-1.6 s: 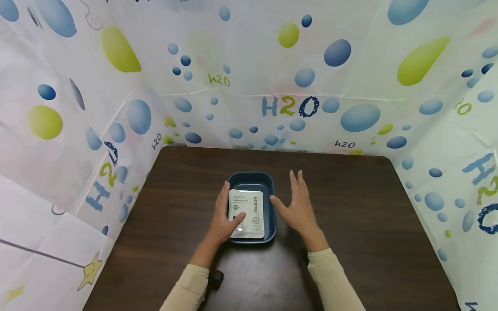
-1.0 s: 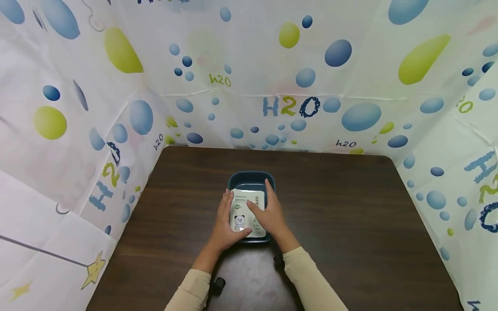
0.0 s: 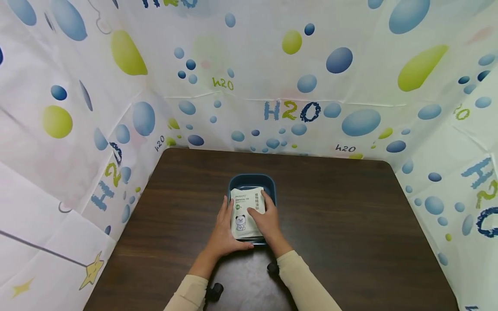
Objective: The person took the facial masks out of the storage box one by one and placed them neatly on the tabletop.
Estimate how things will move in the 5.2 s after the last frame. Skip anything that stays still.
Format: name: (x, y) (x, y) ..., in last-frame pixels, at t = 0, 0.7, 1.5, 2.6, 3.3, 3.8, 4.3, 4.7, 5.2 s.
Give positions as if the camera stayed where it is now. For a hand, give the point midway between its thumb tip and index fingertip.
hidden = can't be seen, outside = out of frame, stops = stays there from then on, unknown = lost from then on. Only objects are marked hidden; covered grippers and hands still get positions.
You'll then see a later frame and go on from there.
white facial mask packet with panda: (248, 213) (247, 210) (248, 205) (287, 166) (296, 182) (296, 188) stops
right hand: (250, 198) (245, 202) (246, 196) (291, 161) (299, 177) (298, 184) (299, 185) (301, 183) (314, 176)

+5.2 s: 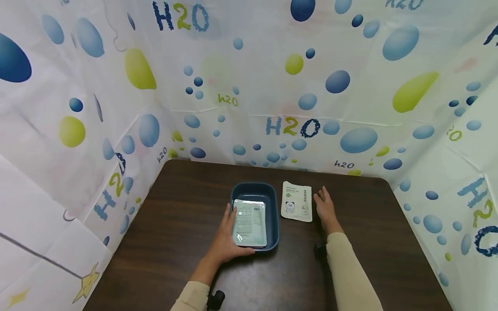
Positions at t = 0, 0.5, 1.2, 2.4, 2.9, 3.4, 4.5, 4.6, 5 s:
pale green facial mask packet: (250, 223) (250, 223) (250, 223) (251, 224) (252, 224) (253, 222) (251, 217) (252, 216) (260, 209)
right hand: (314, 190) (315, 176) (290, 171) (249, 205) (247, 208) (248, 207) (250, 207) (251, 207) (258, 200)

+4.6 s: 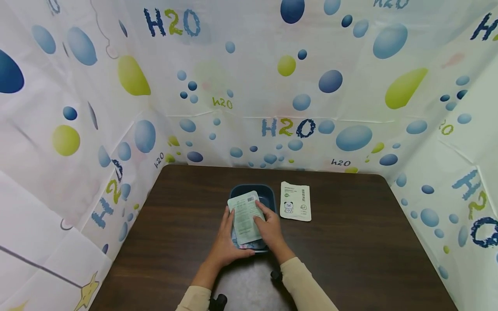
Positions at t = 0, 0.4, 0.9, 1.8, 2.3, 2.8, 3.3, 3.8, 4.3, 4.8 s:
pale green facial mask packet: (247, 217) (254, 209) (263, 199) (273, 189) (282, 182) (290, 179) (299, 177) (308, 179) (314, 181) (316, 190)
right hand: (249, 208) (256, 201) (266, 192) (277, 182) (287, 176) (295, 172) (305, 172) (314, 173) (319, 176) (322, 184)

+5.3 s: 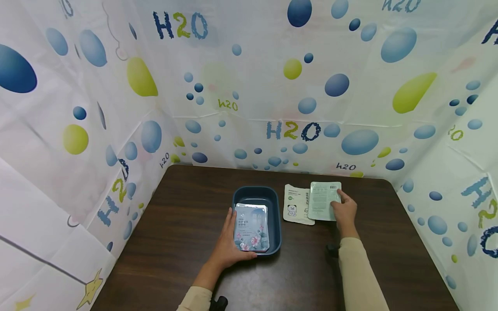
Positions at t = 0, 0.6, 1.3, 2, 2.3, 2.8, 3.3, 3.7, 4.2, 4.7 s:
pale green facial mask packet: (324, 201) (326, 207) (326, 209) (328, 208) stops
right hand: (330, 196) (332, 205) (331, 207) (332, 207) (334, 207) (337, 208) (340, 204) (346, 201) (344, 193) (335, 182)

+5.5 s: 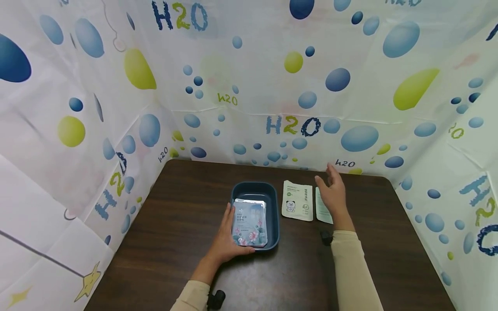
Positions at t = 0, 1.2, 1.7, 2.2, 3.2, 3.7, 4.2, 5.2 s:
blue floral facial mask packet: (250, 223) (250, 223) (250, 223) (250, 223) (249, 222) (247, 221) (247, 219) (254, 205)
right hand: (317, 170) (277, 173) (263, 184) (253, 196) (249, 205) (244, 210) (244, 207) (256, 195)

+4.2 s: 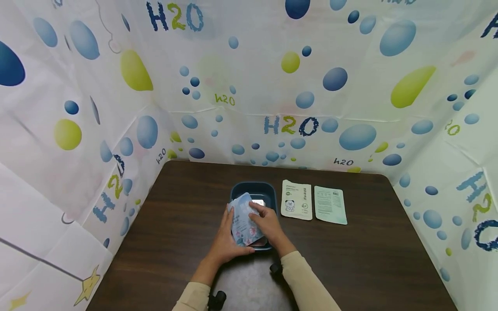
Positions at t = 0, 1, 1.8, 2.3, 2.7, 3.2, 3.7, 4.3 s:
blue floral facial mask packet: (246, 219) (253, 205) (274, 184) (287, 177) (297, 174) (314, 171) (328, 171) (343, 179)
right hand: (243, 208) (255, 195) (277, 177) (291, 169) (301, 167) (318, 164) (332, 166) (349, 176)

